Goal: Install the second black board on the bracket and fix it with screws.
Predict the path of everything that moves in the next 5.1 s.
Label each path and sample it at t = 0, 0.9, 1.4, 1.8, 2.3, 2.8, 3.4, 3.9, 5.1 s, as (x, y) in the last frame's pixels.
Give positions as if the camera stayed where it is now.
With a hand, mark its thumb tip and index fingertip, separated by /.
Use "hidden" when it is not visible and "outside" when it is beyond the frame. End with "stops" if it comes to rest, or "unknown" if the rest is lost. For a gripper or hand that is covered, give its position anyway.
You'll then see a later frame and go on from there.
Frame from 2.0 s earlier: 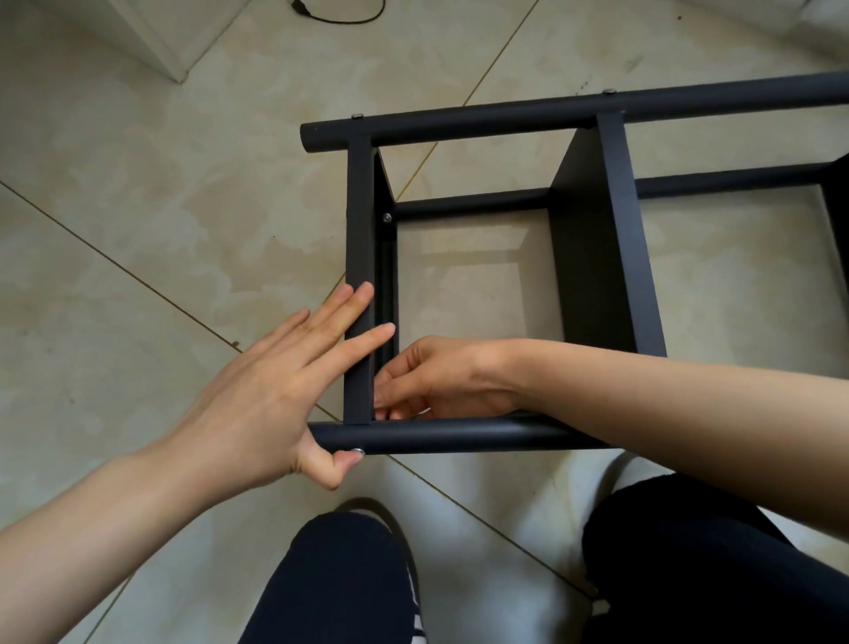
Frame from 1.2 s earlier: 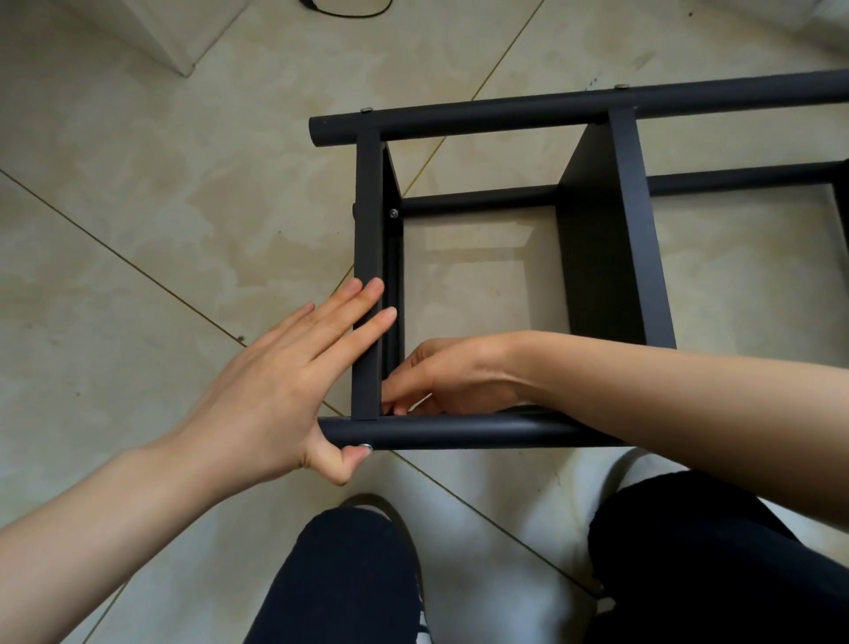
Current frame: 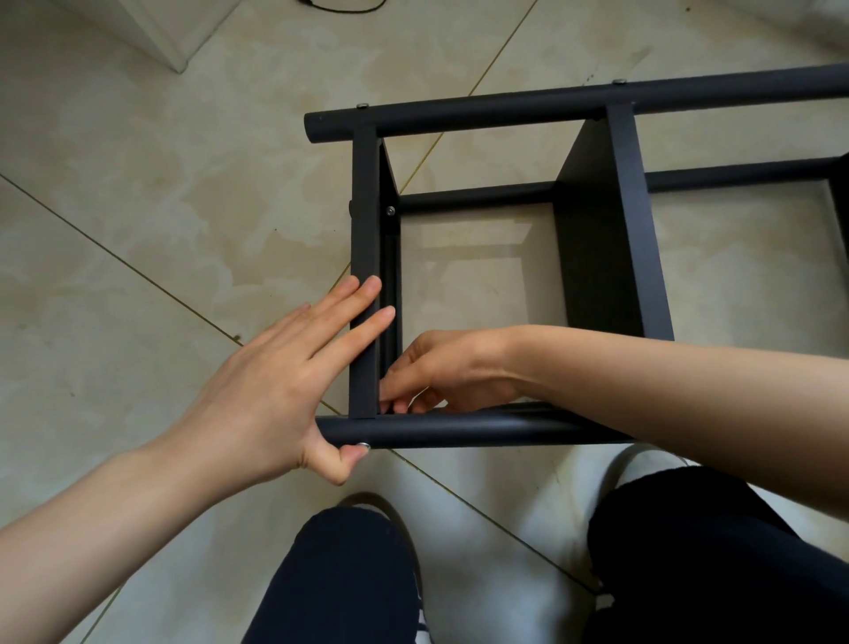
black three-tier shelf rack: (616, 255) (615, 256) (615, 256) (614, 256) (615, 255) (612, 257) (617, 257) (632, 292) outside
left hand: (351, 459)/(377, 309) (349, 458)/(378, 309) (347, 460)/(380, 313) (352, 459)/(380, 311) (359, 452)/(382, 312) (362, 447)/(383, 310) (359, 446)/(383, 306) (366, 442)/(341, 336) (157, 239)/(215, 253)
right hand: (372, 400)/(383, 414) (372, 401)/(381, 414) (373, 402)/(380, 410) (367, 395)/(373, 414) (374, 400)/(374, 410) (369, 401)/(380, 417) (371, 402)/(380, 416) (423, 441)/(407, 421) (654, 338)/(603, 297)

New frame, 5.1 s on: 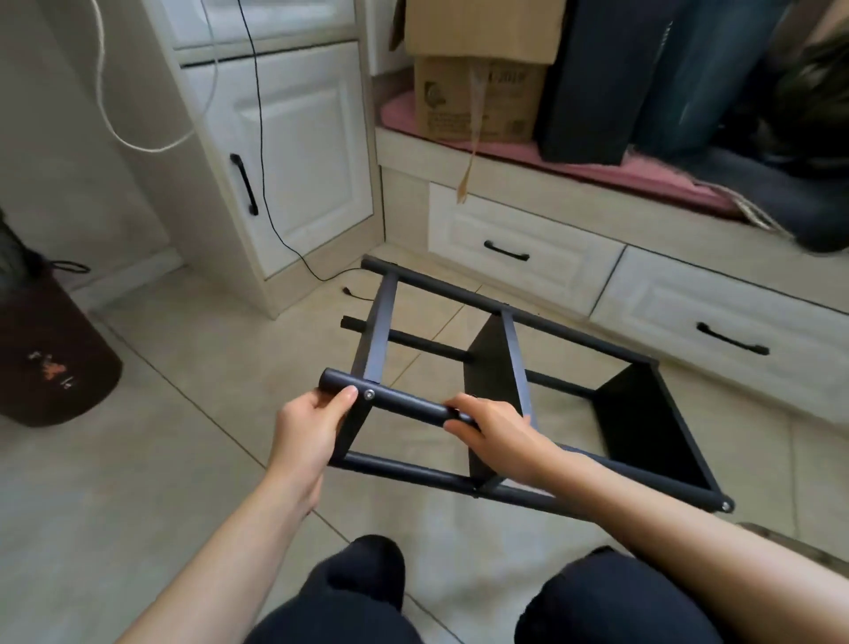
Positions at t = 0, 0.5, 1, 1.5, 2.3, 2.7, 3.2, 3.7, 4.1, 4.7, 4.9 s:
black three-tier shelf rack: (501, 392) (588, 367) (746, 425) (705, 406) (672, 392) (694, 405) (682, 398) (635, 383) (645, 382) (741, 421) (740, 428)
left hand: (349, 389)/(356, 392) (554, 264)/(564, 279) outside (744, 287)/(834, 151) outside (713, 236)/(693, 276) (777, 259)/(776, 280) outside/(823, 273) outside outside outside
right hand: (444, 418)/(440, 413) (566, 355)/(581, 355) (832, 392)/outside (765, 349)/(790, 347) (808, 354)/(818, 340) (819, 363)/(825, 349) (807, 331)/(812, 314) (801, 306)/(797, 289) (809, 338)/(794, 329) outside outside

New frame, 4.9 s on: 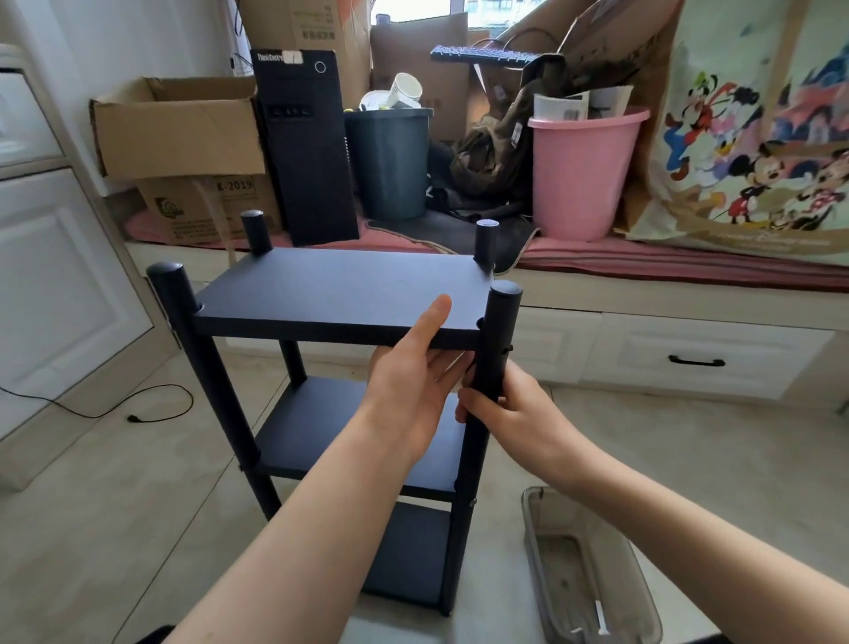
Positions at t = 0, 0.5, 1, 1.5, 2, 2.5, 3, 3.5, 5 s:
black three-tier shelf rack: (358, 436) (363, 433) (359, 427) (364, 430) (377, 430) (388, 438) (398, 429) (405, 420) (374, 424)
translucent gray plastic bin: (586, 568) (586, 568) (586, 568) (586, 568) (589, 558) (532, 582) (530, 575) stops
left hand: (452, 302)/(467, 319) (445, 316)/(458, 331) (440, 309)/(460, 320) (500, 346)/(477, 320) (497, 347)/(482, 326) (496, 348)/(487, 331) (492, 348)/(487, 332) (495, 350)/(489, 332) (463, 318)/(475, 318)
right hand: (462, 391)/(462, 387) (463, 381)/(478, 366) (455, 370)/(471, 357) (540, 479)/(540, 467) (536, 603)/(553, 603) (480, 606)/(495, 624) outside (518, 629)/(507, 619) (512, 354)/(531, 350)

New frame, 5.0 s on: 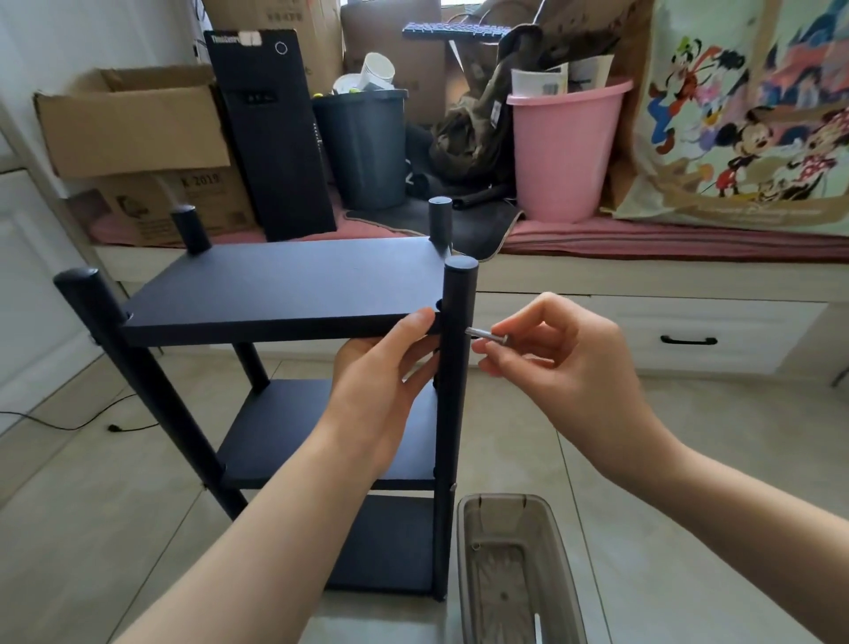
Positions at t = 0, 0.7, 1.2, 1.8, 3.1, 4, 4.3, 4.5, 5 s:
silver screw: (487, 335) (479, 338) (473, 334) stops
right hand: (480, 349)/(499, 344) (466, 357)/(492, 350) (452, 343)/(477, 341) (456, 346)/(483, 343) (460, 339)/(477, 342) (453, 342)/(479, 342) (455, 344)/(477, 346) (448, 338)/(475, 340) (465, 342)/(482, 347)

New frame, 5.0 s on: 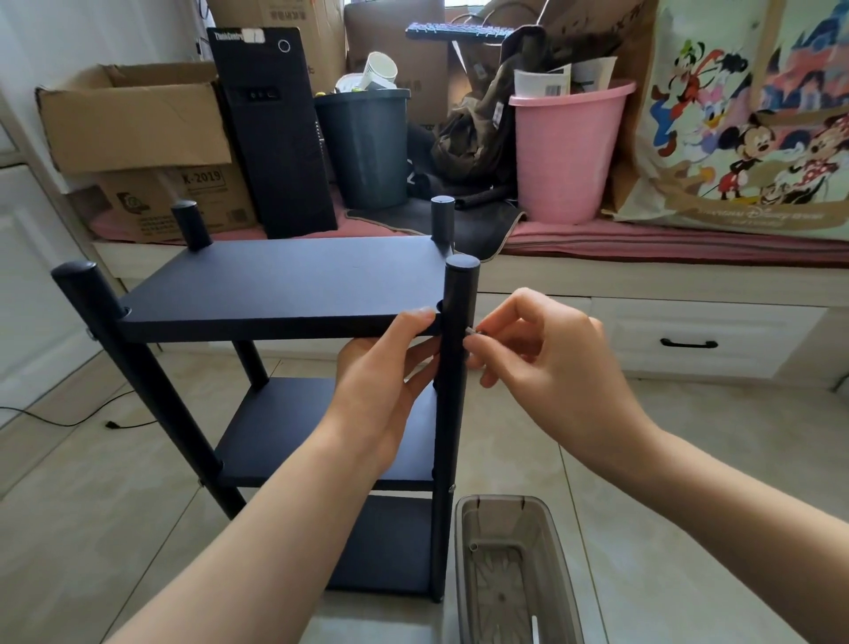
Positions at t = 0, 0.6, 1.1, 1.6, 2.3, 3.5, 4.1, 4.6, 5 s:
black three-tier shelf rack: (330, 430) (330, 429) (329, 430) (330, 431) (330, 430) (333, 428) (337, 434) (340, 433) (351, 422)
left hand: (426, 310)/(448, 315) (427, 310)/(449, 315) (428, 313)/(451, 314) (426, 312)/(450, 314) (441, 347)/(412, 294) (470, 326)/(416, 286) (468, 323)/(420, 289) (465, 319)/(424, 286) (465, 316)/(427, 289)
right hand: (466, 340)/(483, 345) (455, 335)/(480, 338) (465, 331)/(476, 330) (463, 332)/(466, 288) (460, 331)/(434, 286) (440, 285)/(419, 305) (534, 350)/(518, 362) (540, 586)/(541, 591) (524, 603)/(516, 597)

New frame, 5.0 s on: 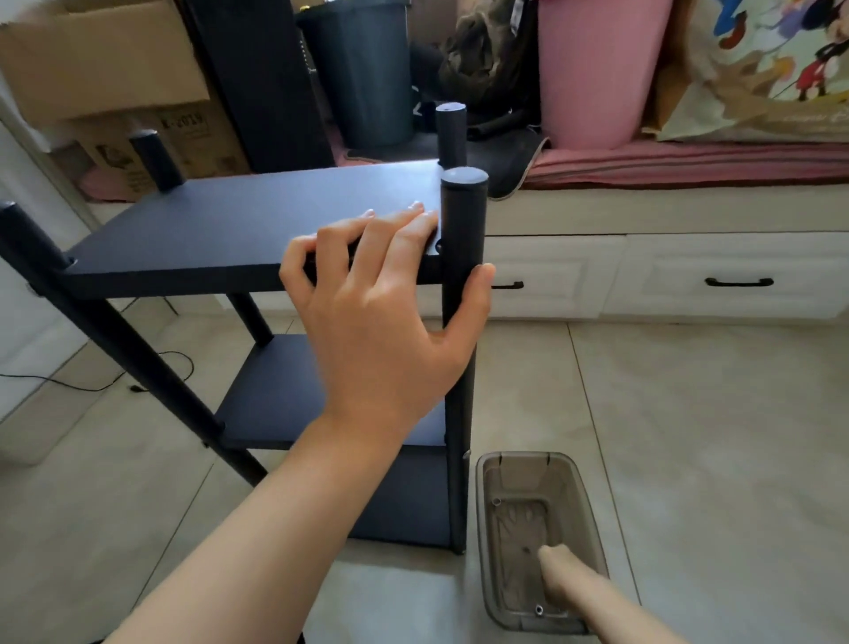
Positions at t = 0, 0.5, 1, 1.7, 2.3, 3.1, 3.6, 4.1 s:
black three-tier shelf rack: (338, 392) (354, 382) (355, 381) (359, 380) (354, 387) (264, 413) (216, 416) (89, 426)
left hand: (474, 253)/(426, 223) (479, 252)/(430, 227) (478, 250)/(431, 226) (479, 248)/(433, 227) (482, 248)/(433, 224) (431, 257)/(384, 221) (287, 270)/(257, 236) outside
right hand: (550, 558)/(542, 551) (541, 565)/(533, 563) (541, 558)/(538, 551) (543, 567)/(538, 558) (539, 508)/(548, 521) (466, 427)/(449, 432) (399, 414)/(386, 413) (287, 362)/(273, 370)

